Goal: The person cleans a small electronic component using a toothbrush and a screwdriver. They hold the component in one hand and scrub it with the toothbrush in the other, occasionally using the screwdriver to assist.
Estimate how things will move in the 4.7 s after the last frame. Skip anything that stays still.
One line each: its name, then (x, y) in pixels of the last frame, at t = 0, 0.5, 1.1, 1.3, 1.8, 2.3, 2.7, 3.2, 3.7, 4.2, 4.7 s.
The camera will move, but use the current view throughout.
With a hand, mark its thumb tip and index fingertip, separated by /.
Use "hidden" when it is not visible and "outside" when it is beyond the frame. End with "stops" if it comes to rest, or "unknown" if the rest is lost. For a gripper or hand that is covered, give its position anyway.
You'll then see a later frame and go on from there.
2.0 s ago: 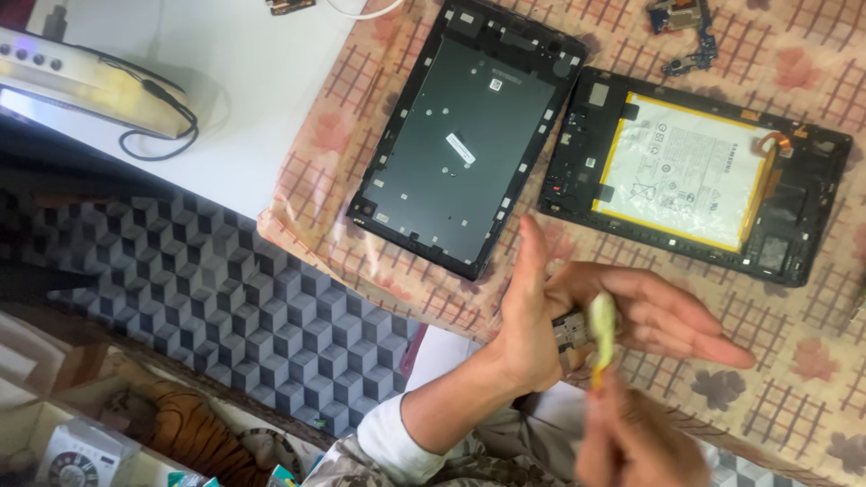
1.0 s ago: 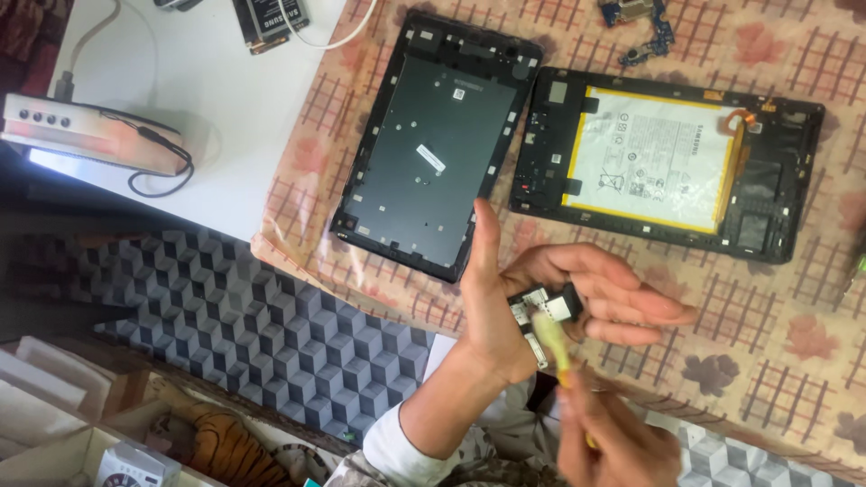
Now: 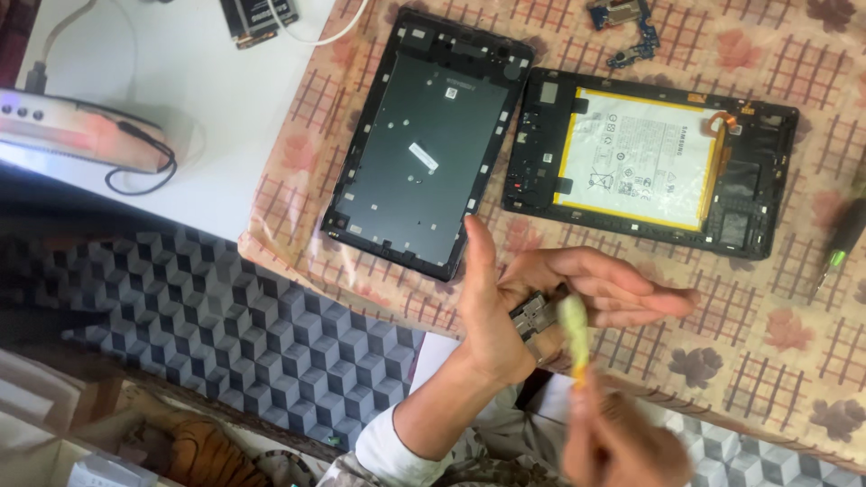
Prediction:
yellow-green toothbrush: (579, 365) (571, 366) (598, 344) (606, 368) (612, 363) (596, 360) (566, 369) (597, 361) (579, 372) (578, 379) (617, 395)
small black and silver electronic component: (536, 315) (534, 317) (566, 324) (563, 321) (577, 336) (538, 305) (546, 302) (542, 324) (529, 321) (545, 326) hidden
left hand: (463, 225)/(623, 309) (473, 233)/(641, 297) (545, 289)/(660, 267) (548, 330)/(661, 258) (544, 339)/(677, 270) (516, 306)/(636, 226) (523, 310)/(640, 226) (481, 256)/(642, 227) (469, 232)/(644, 243) (486, 260)/(663, 247) (598, 363)/(645, 218)
right hand: (573, 399)/(580, 362) (579, 393)/(590, 360) (605, 378)/(618, 347) (610, 384)/(621, 358) (616, 389)/(627, 362) (602, 389)/(607, 359) (575, 396)/(584, 362) (580, 405)/(591, 374) (579, 406)/(584, 374) (590, 413)/(591, 380) (616, 436)/(624, 399)

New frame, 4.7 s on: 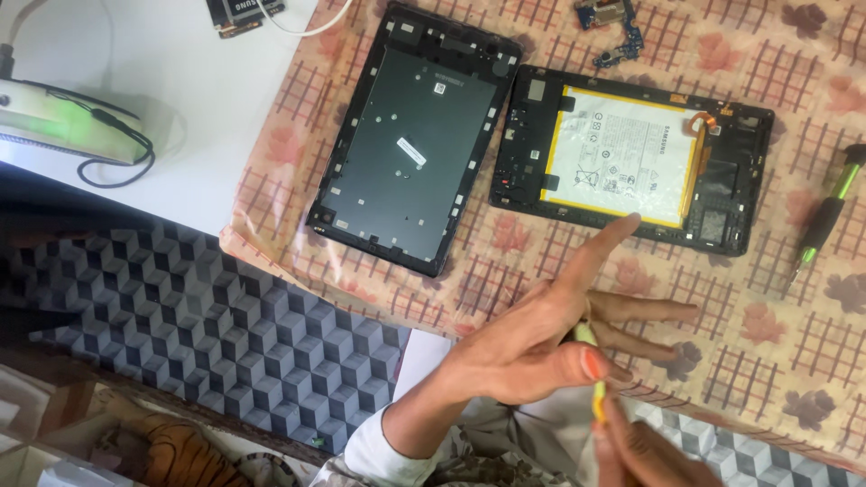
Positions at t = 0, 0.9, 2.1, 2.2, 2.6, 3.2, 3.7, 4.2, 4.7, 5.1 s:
yellow-green toothbrush: (599, 391) (605, 369) (548, 355) (534, 370) (555, 353) (534, 349) (533, 378) (535, 355) (539, 367) (543, 401)
small black and silver electronic component: hidden hidden (510, 330) (532, 328) (511, 324) (532, 310) (525, 311) (520, 307) (522, 309) (512, 303)
left hand: (586, 356)/(628, 216) (577, 326)/(630, 215) (450, 239)/(633, 292) (459, 230)/(639, 297) (451, 227)/(637, 284) (451, 204)/(623, 273) (446, 209)/(623, 269) (438, 213)/(614, 265) (443, 209)/(611, 270) (442, 207)/(585, 262)
right hand: (598, 431)/(606, 394) (592, 431)/(601, 401) (550, 404)/(552, 369) (550, 400)/(554, 362) (548, 395)/(552, 363) (546, 388)/(551, 359) (532, 393)/(539, 360) (544, 389)/(549, 362) (549, 410)/(554, 379) (542, 429)/(546, 398)

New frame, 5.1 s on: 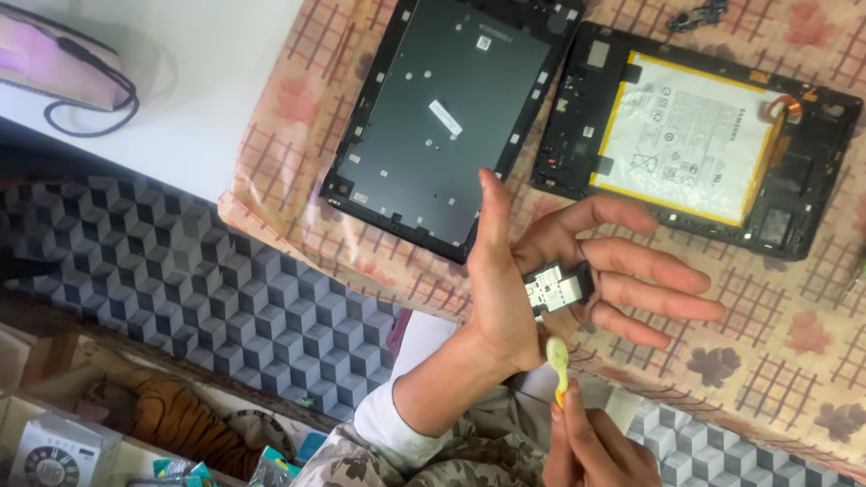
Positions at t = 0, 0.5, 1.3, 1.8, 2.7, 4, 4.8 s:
yellow-green toothbrush: (563, 384) (560, 387) (565, 371) (560, 359) (553, 353) (565, 367) (609, 338)
small black and silver electronic component: (558, 288) (560, 296) (576, 293) (572, 291) (571, 288) (573, 308) (564, 302)
left hand: (484, 172)/(645, 246) (486, 172)/(643, 254) (507, 173)/(651, 276) (500, 172)/(639, 276) (493, 173)/(638, 256) (511, 184)/(663, 290) (494, 184)/(653, 279)
right hand: (558, 412)/(568, 382) (559, 397)/(566, 372) (555, 391)/(566, 365) (566, 393)/(574, 365) (569, 381)/(576, 346) (571, 394)/(586, 355) (569, 400)/(582, 361)

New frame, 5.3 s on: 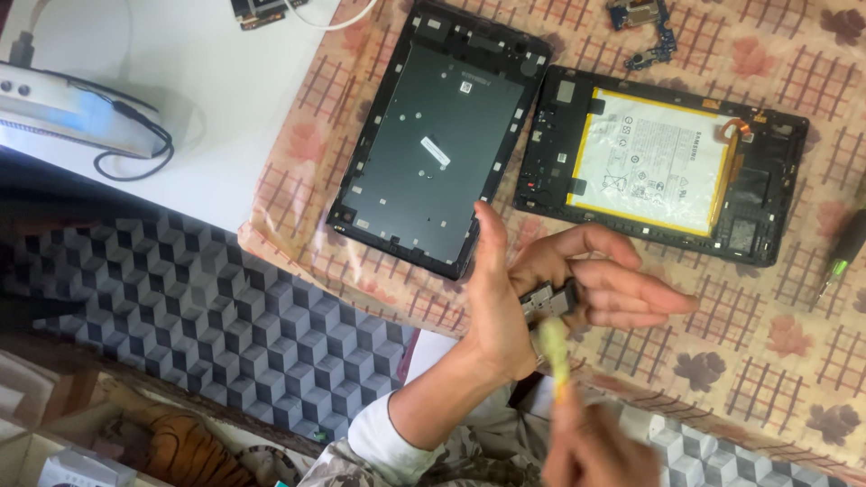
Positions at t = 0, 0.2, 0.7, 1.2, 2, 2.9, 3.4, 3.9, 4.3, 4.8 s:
yellow-green toothbrush: (560, 376) (565, 376) (555, 370) (564, 371) (565, 361) (577, 366) (573, 361) (548, 376) (576, 365) (549, 376)
small black and silver electronic component: (548, 302) (548, 302) (566, 320) (557, 312) (563, 318) (555, 312) (564, 321) (561, 308) (569, 331) (561, 312)
left hand: (474, 208)/(621, 283) (475, 210)/(621, 285) (496, 216)/(646, 311) (491, 215)/(643, 296) (496, 221)/(649, 310) (490, 211)/(629, 294) (521, 219)/(660, 299) (496, 208)/(641, 275) (520, 235)/(656, 289) (499, 210)/(640, 261)
right hand: (559, 423)/(562, 386) (559, 419)/(565, 381) (575, 393)/(578, 358) (569, 395)/(581, 357) (561, 387)/(570, 351) (572, 400)/(580, 369) (575, 395)/(583, 366) (567, 406)/(568, 377) (565, 397)/(576, 367) (559, 401)/(569, 368)

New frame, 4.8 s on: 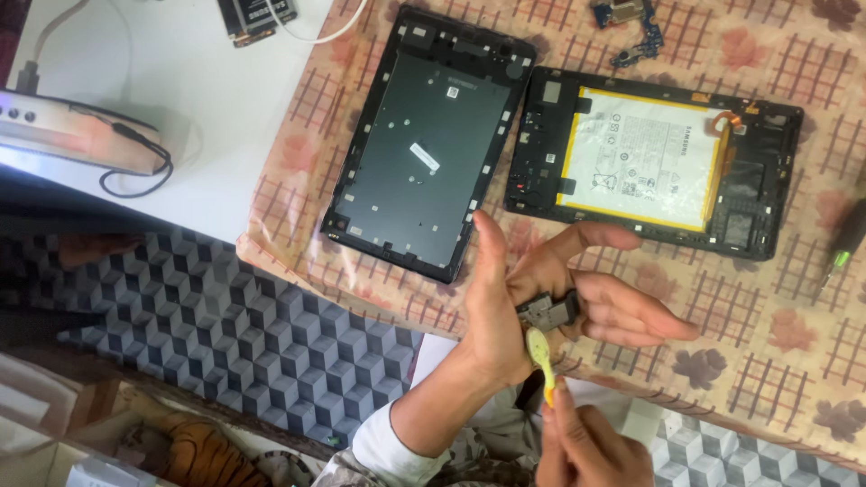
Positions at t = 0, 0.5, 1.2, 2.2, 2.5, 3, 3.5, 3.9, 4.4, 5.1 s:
yellow-green toothbrush: (549, 379) (568, 375) (546, 398) (563, 357) (553, 372) (550, 358) (541, 358) (577, 355) (578, 392) (588, 387)
small black and silver electronic component: (548, 313) (544, 317) (545, 312) (540, 305) (542, 305) (550, 312) (551, 321) (538, 329) (547, 346) (546, 348)
left hand: (480, 212)/(629, 259) (479, 214)/(625, 261) (478, 207)/(627, 262) (465, 206)/(621, 243) (472, 196)/(623, 249) (475, 208)/(628, 274) (466, 207)/(640, 278) (464, 227)/(651, 273) (487, 263)/(683, 263) (503, 267)/(685, 266)
right hand: (560, 405)/(568, 371) (560, 410)/(571, 372) (540, 436)/(545, 400) (550, 412)/(551, 386) (559, 405)/(561, 378) (562, 392)/(566, 370) (552, 413)/(555, 367) (562, 415)/(570, 380) (589, 437)/(596, 402) (594, 436)/(607, 396)

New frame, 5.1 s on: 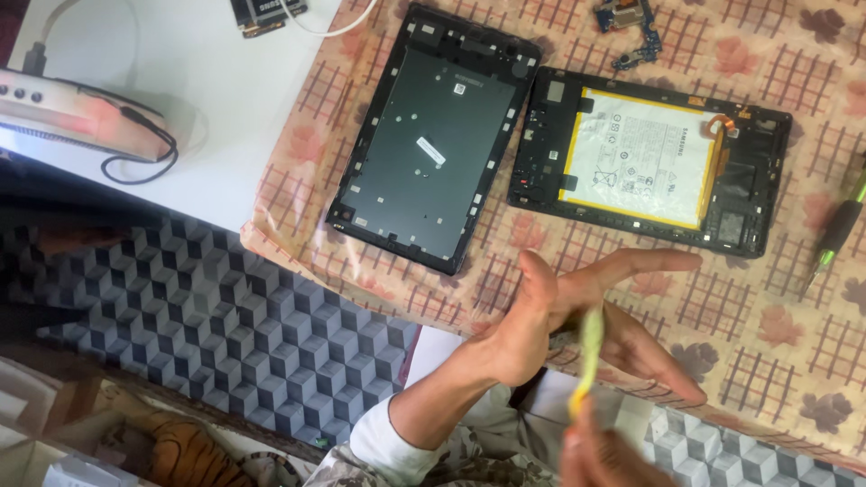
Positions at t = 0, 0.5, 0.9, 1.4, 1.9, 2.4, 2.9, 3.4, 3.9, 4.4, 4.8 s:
yellow-green toothbrush: (585, 383) (576, 390) (583, 376) (596, 388) (560, 406) (559, 381) (532, 384) (545, 355) (759, 346) (755, 380) (790, 361)
small black and silver electronic component: (552, 337) (551, 338) (565, 327) (574, 329) (585, 332) (537, 277) (484, 297) (423, 319) (453, 327) (458, 270) (525, 270)
left hand: (516, 255)/(684, 261) (508, 235)/(679, 263) (519, 231)/(680, 270) (525, 266)/(685, 263) (524, 265)/(684, 256) (460, 189)/(572, 221) (371, 207)/(471, 294) (301, 225)/(343, 302) (326, 240)/(394, 312) (363, 202)/(420, 276) (437, 184)/(509, 258)
right hand: (590, 430)/(603, 390) (569, 444)/(584, 406) (579, 436)/(585, 404) (586, 437)/(601, 406) (575, 432)/(588, 396) (559, 428)/(562, 388) (560, 420)/(560, 395) (559, 409)/(556, 372) (725, 405)/(724, 368) (722, 442)/(732, 414) (713, 413)/(737, 368)

